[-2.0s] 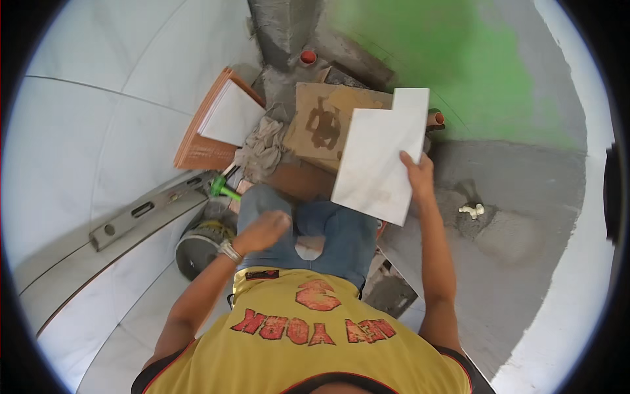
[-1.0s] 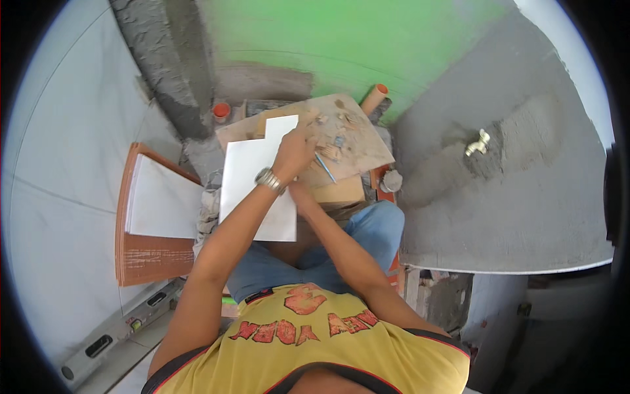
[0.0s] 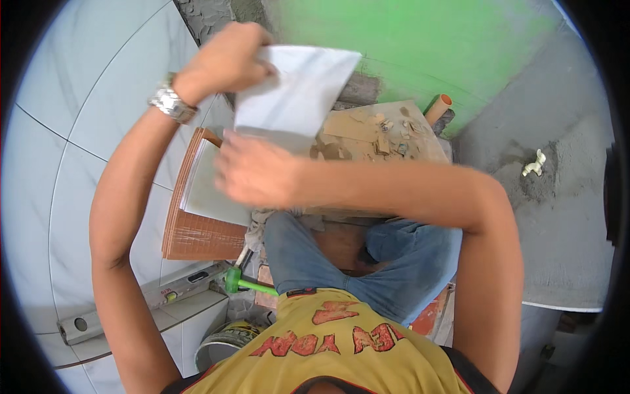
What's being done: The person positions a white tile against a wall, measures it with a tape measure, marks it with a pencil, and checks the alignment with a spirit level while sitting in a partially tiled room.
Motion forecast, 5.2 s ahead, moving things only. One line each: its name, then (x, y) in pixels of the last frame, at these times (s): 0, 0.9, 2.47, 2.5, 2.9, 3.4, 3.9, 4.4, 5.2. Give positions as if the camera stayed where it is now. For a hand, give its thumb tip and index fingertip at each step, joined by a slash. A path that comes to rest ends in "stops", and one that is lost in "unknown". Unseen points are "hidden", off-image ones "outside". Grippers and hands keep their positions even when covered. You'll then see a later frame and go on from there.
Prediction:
white notched ceramic tile: (285, 103) (270, 91) stops
left hand: (271, 73)/(270, 53) (254, 92)/(246, 87) (260, 95)/(251, 92) (260, 95)/(250, 92) (265, 98)/(256, 102) (262, 95)/(252, 103) (260, 96)/(250, 102) stops
right hand: (241, 188)/(241, 182) (355, 229)/(354, 225) (358, 221)/(359, 216) (358, 221)/(359, 216) (358, 218)/(360, 214) (357, 217)/(359, 214) (356, 216)/(359, 214) stops

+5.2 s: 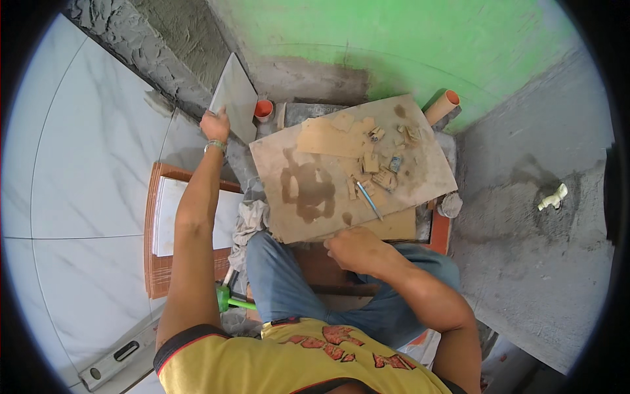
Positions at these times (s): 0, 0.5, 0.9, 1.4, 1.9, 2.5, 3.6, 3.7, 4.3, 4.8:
right hand: (335, 253)/(336, 252) (333, 254)/(336, 251) (328, 259)/(332, 253) (322, 261)/(324, 257) (314, 257)/(313, 256) (311, 258)/(311, 256) (316, 263)/(317, 262) (315, 264)/(315, 264) (317, 271)/(316, 263) (317, 275)/(314, 270)

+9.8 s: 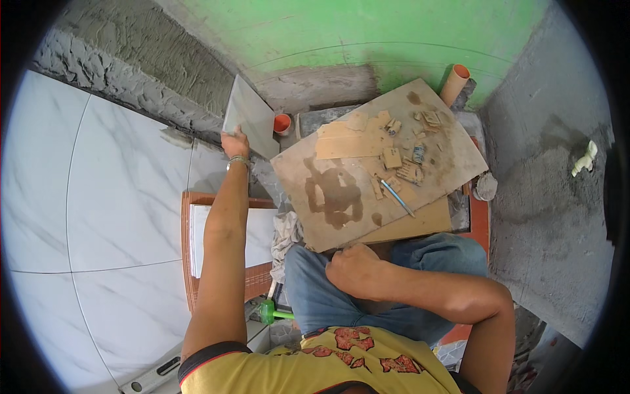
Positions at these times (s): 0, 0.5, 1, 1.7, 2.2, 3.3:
right hand: (346, 278)/(345, 274) (347, 277)/(347, 273) (346, 276)/(348, 272) outside/(392, 388) (424, 356)/(425, 340) outside

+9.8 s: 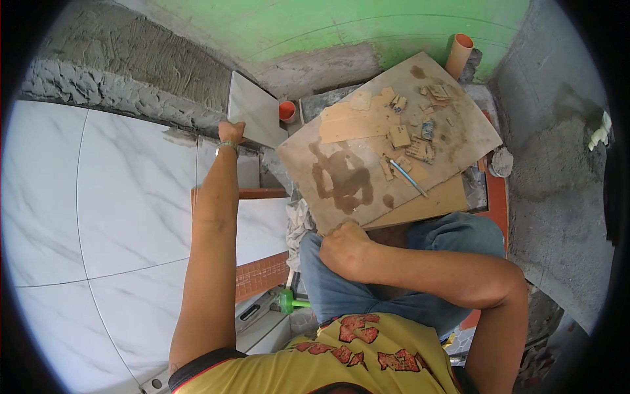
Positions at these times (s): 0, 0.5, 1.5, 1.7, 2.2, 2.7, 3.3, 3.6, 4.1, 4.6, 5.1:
left hand: (243, 123)/(236, 126) (243, 123)/(236, 126) (245, 123)/(238, 126) (244, 123)/(237, 127) (245, 122)/(239, 126) (241, 123)/(237, 127) (250, 123)/(247, 133) (239, 122)/(234, 132) (240, 119)/(232, 127) (237, 117)/(231, 126) (238, 123)/(231, 133)
right hand: (338, 260)/(336, 255) (341, 260)/(337, 255) (345, 270)/(344, 267) (345, 265)/(341, 260) (352, 276)/(349, 270) (351, 265)/(347, 260) (357, 252)/(355, 249) (366, 235)/(364, 233) (366, 228)/(365, 227) stops

